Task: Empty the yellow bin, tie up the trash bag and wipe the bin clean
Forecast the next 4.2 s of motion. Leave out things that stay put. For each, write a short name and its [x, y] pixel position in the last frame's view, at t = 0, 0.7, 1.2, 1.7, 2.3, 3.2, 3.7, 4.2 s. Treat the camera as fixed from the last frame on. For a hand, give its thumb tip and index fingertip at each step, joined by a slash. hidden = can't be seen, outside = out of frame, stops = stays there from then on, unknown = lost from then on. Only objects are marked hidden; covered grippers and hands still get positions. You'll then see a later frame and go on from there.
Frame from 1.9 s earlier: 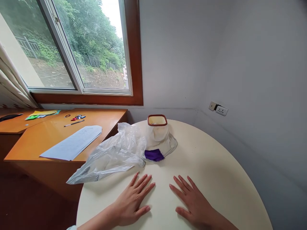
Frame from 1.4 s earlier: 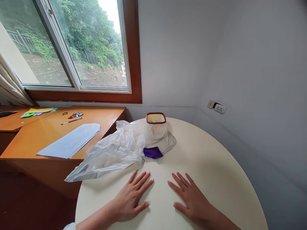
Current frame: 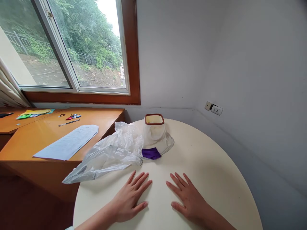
left hand: [146, 205]/[153, 181] [146, 205]/[153, 181] [146, 204]/[153, 181] [146, 205]/[154, 181] [148, 192]/[153, 180] [144, 156]/[143, 159] [144, 156]/[143, 159] [144, 155]/[144, 150]

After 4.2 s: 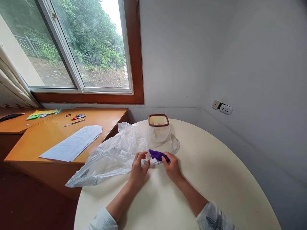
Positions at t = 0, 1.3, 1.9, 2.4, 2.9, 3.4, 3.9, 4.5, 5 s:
purple cloth: [158, 155] [153, 171] [155, 174] [157, 173] [186, 160] [212, 159] [215, 159] [214, 158] [217, 162]
left hand: [148, 160]/[148, 154] [149, 160]/[149, 162] stops
right hand: [163, 157]/[160, 155] [153, 174]/[152, 166] [157, 164]/[159, 172] [157, 172]/[157, 171] [186, 157]/[185, 157] [214, 153]/[214, 160] [222, 156]/[222, 155] [220, 153]/[216, 152] [183, 139]/[179, 138]

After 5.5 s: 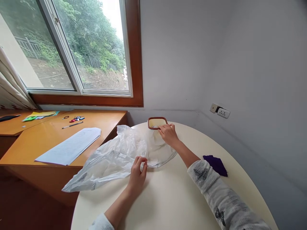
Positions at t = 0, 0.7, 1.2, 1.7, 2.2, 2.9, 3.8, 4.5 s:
small yellow bin: [157, 131] [163, 145] [163, 168] [162, 169] [165, 168] [169, 167] [176, 169] [177, 165]
brown bin rim: [157, 123] [164, 133] [165, 156] [165, 155] [165, 157] [235, 160] [252, 205] outside
white trash bag with crumpled paper: [159, 146] [163, 160] [164, 192] [164, 194] [165, 191] [166, 188] stops
left hand: [145, 163]/[148, 163] [147, 161]/[145, 154] unknown
right hand: [160, 129]/[158, 128] [167, 142]/[165, 143] [174, 171]/[171, 170] [174, 169]/[173, 169] [173, 170]/[171, 172] [220, 178]/[220, 177] [229, 210]/[229, 212] [196, 167]/[196, 172]

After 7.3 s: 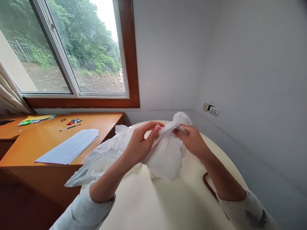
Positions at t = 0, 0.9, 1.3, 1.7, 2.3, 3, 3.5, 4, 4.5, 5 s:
small yellow bin: [154, 174] [162, 148] [160, 137] [154, 130] stops
white trash bag with crumpled paper: [166, 152] [203, 134] [221, 125] [183, 140] [178, 154] [175, 152] [169, 153] [169, 174] [156, 171] [150, 175]
left hand: [162, 129]/[167, 131] [158, 150]/[156, 150] [154, 136]/[154, 135] [151, 128]/[152, 126] [168, 133]/[168, 131] [149, 104]/[155, 103] [174, 144]/[164, 117] [167, 143]/[170, 146] [151, 139]/[150, 146] [152, 137]/[147, 147]

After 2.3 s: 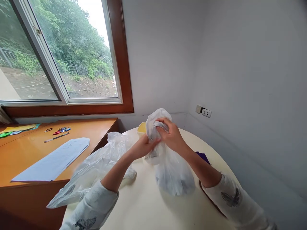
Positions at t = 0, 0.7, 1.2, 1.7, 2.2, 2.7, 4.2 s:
white trash bag with crumpled paper: [170, 163] [166, 160] [160, 162] [161, 184] [150, 182] [143, 188] [140, 190]
left hand: [161, 140]/[161, 137] [137, 113]/[145, 111] [165, 152]/[156, 124] [160, 151]/[163, 153] [144, 147]/[143, 155] [144, 145]/[139, 157] [141, 148]/[139, 156]
right hand: [160, 126]/[155, 123] [153, 134]/[159, 109] [154, 124]/[153, 120] [157, 122]/[158, 119] [164, 156]/[161, 151] [150, 193]/[153, 153] [140, 193]/[148, 158]

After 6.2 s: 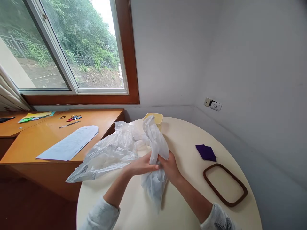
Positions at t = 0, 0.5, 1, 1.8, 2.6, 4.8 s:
white trash bag with crumpled paper: [155, 174] [152, 176] [142, 192] [136, 178] [161, 163] [154, 193]
left hand: [159, 164]/[163, 154] [155, 145]/[156, 145] [166, 168]/[161, 174] [144, 162]/[154, 163] [162, 147]/[159, 133] [161, 148]/[168, 165]
right hand: [157, 154]/[157, 148] [157, 163]/[153, 153] [163, 161]/[157, 158] [186, 159]/[193, 158] unknown

